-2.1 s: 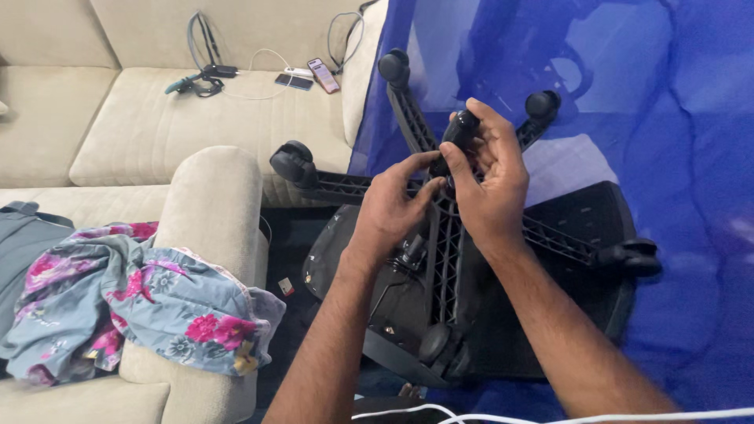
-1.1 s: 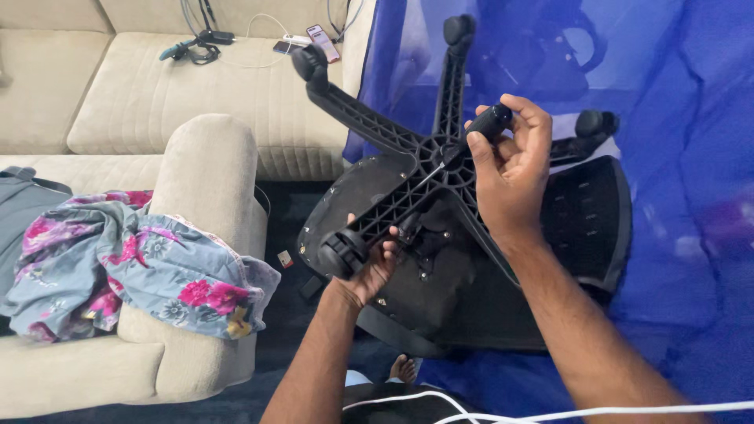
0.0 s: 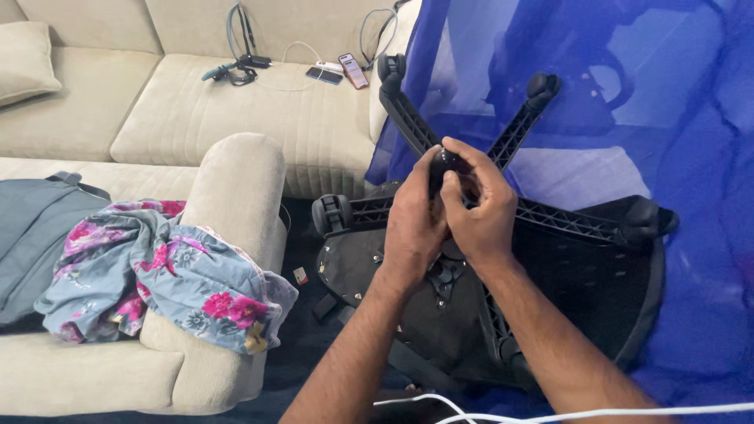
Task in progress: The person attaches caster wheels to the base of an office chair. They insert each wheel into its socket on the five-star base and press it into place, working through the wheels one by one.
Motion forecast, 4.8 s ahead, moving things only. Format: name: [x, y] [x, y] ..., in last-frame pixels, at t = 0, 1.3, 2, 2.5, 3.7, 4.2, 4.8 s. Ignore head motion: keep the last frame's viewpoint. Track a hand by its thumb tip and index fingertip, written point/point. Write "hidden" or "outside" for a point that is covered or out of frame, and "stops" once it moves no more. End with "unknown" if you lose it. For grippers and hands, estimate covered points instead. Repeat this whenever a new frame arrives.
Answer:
black-handled screwdriver: [439, 173] [448, 161] [440, 160] [440, 155] [442, 173] [440, 171] [443, 161]
left hand: [451, 190]/[434, 148] [454, 169]/[442, 136] [453, 170]/[438, 127] [448, 170]/[439, 127] [442, 192]/[435, 155] [430, 192]/[428, 150] [441, 180]/[434, 146]
right hand: [445, 173]/[449, 139] [451, 149]/[458, 132] [449, 153]/[447, 128] [446, 155]/[448, 128] [438, 168]/[449, 145] [433, 159]/[441, 149] [438, 155]/[444, 134]

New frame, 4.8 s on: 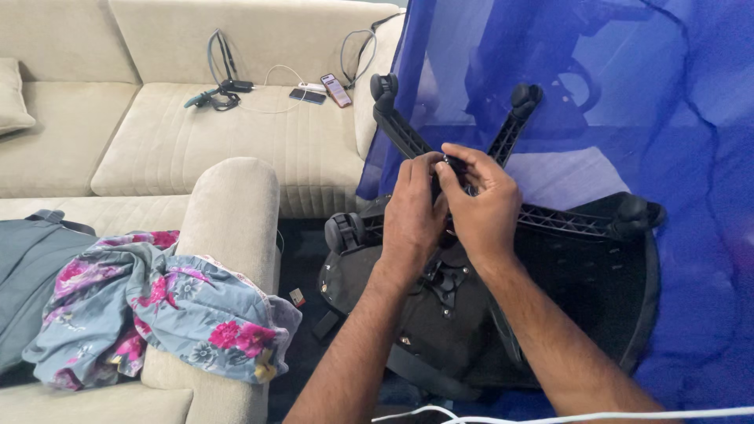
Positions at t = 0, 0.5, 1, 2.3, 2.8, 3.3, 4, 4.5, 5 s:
black-handled screwdriver: [445, 172] [448, 170] [447, 169] [451, 172] [448, 172] [445, 171] [505, 154] [509, 168] [504, 162]
black five-star chair base with casters: [463, 204] [463, 204] [463, 204] [463, 204] [463, 204] [463, 204] [469, 185] stops
left hand: [445, 190]/[435, 158] [456, 188]/[437, 159] [456, 185]/[441, 153] [452, 191]/[440, 164] [445, 189]/[439, 166] [448, 230]/[444, 226] [442, 249]/[490, 267] [428, 243]/[465, 266] [411, 253]/[432, 256]
right hand: [441, 167]/[446, 146] [443, 165]/[451, 142] [449, 166]/[453, 141] [445, 168]/[456, 149] [442, 169]/[455, 145] [448, 162]/[454, 135] [530, 138]/[546, 113] [521, 146]/[544, 128] [520, 149]/[542, 131]

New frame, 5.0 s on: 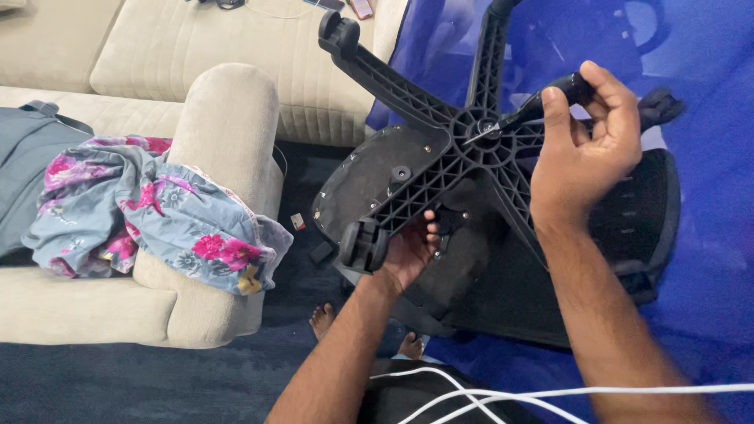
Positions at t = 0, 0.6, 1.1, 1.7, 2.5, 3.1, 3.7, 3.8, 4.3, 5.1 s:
black-handled screwdriver: [530, 110] [499, 124] [497, 114] [485, 109] [495, 115] [490, 117] [485, 112] [490, 107] stops
black five-star chair base with casters: [481, 135] [482, 141] [508, 144] stops
left hand: [410, 205]/[432, 211] [478, 177]/[476, 164] [506, 128]/[498, 84] [501, 118]/[496, 76] [501, 125]/[497, 95] [492, 123]/[490, 88] [492, 110]/[489, 88] [496, 114]/[494, 84] stops
right hand: [551, 94]/[584, 73] [511, 117]/[533, 87] [503, 113]/[516, 83] [494, 108]/[506, 80] [487, 109]/[508, 96] [479, 115]/[497, 84] [483, 110]/[497, 82] [492, 107]/[504, 73] [493, 104]/[510, 73] [493, 100]/[508, 66]

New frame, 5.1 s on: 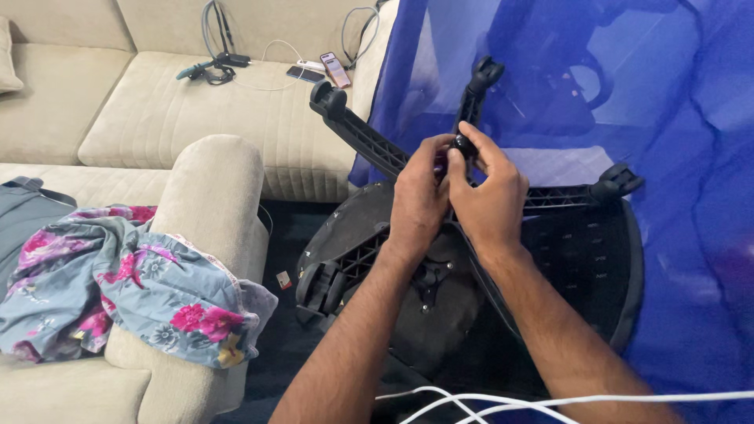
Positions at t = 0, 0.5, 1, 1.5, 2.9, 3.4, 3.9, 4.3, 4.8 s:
black-handled screwdriver: [454, 155] [455, 164] [458, 183] [449, 186] [456, 184] [453, 183] [455, 184] [448, 193] [445, 193]
left hand: [459, 165]/[452, 136] [460, 184]/[450, 164] [465, 200]/[453, 182] [465, 199]/[456, 179] [467, 196]/[455, 179] [468, 198]/[456, 183] [468, 195]/[455, 179] [465, 199]/[457, 181] [460, 200]/[457, 183]
right hand: [453, 150]/[462, 121] [464, 156]/[460, 124] [468, 185]/[458, 163] [454, 173]/[472, 178] [470, 195]/[458, 176] [466, 184]/[465, 177] [456, 169]/[482, 188] [447, 186]/[466, 177] [459, 195]/[450, 189]

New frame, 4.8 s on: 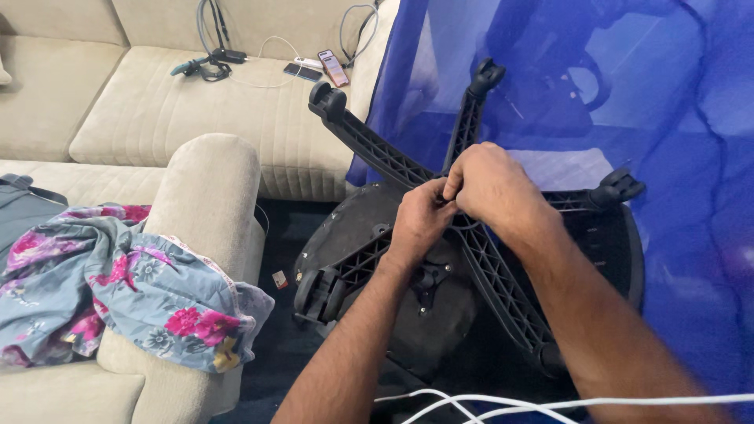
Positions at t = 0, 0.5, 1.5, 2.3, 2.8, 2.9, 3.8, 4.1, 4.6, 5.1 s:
black-handled screwdriver: [445, 196] [454, 182] [486, 163] [536, 181] [511, 205] [513, 209] [516, 200] [516, 200] [511, 199] [498, 201]
black five-star chair base with casters: [456, 201] [456, 201] [449, 197] [449, 187] [447, 186] [447, 186] [447, 186] [447, 186] [445, 195] [454, 195]
left hand: [461, 202]/[457, 185] [464, 198]/[453, 179] [437, 212]/[424, 177] [414, 180]/[425, 174] [506, 224]/[506, 198] [512, 220]/[505, 204] [509, 216]/[502, 196] [518, 216]/[513, 197] [501, 228]/[493, 210] [507, 231]/[485, 221]
right hand: [460, 198]/[450, 192] [465, 187]/[462, 174] [496, 143]/[498, 147] [549, 150]/[563, 170] [518, 213]/[513, 196] [526, 216]/[506, 201] [522, 199]/[536, 212] [516, 214]/[521, 193] [499, 197]/[517, 220] [507, 224]/[492, 200]

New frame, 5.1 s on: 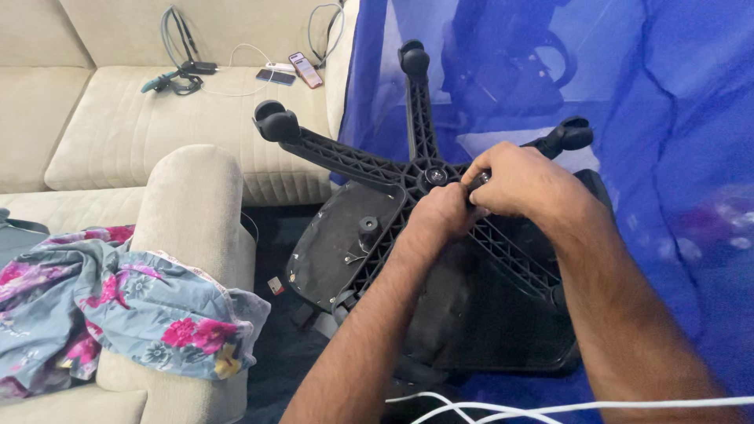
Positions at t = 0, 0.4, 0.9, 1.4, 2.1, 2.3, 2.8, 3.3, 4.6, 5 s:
black-handled screwdriver: [475, 185] [481, 205] [475, 194] [474, 189] [475, 187] [474, 193] [475, 189] [477, 180] [475, 164] [473, 165]
left hand: [487, 214]/[465, 206] [485, 215]/[476, 201] [479, 211]/[474, 192] [480, 206]/[472, 186] [476, 209]/[463, 187] [480, 211]/[473, 186] [481, 211]/[478, 172] [483, 203]/[473, 179] [479, 190]/[465, 169] [476, 193]/[459, 176]
right hand: [483, 205]/[467, 184] [478, 194]/[509, 224] [466, 194]/[483, 190] [467, 192]/[475, 190] [476, 186]/[491, 203] [477, 200]/[460, 174] [482, 200]/[463, 181] [482, 182]/[480, 158] [473, 155]/[480, 128] [465, 155]/[477, 133]

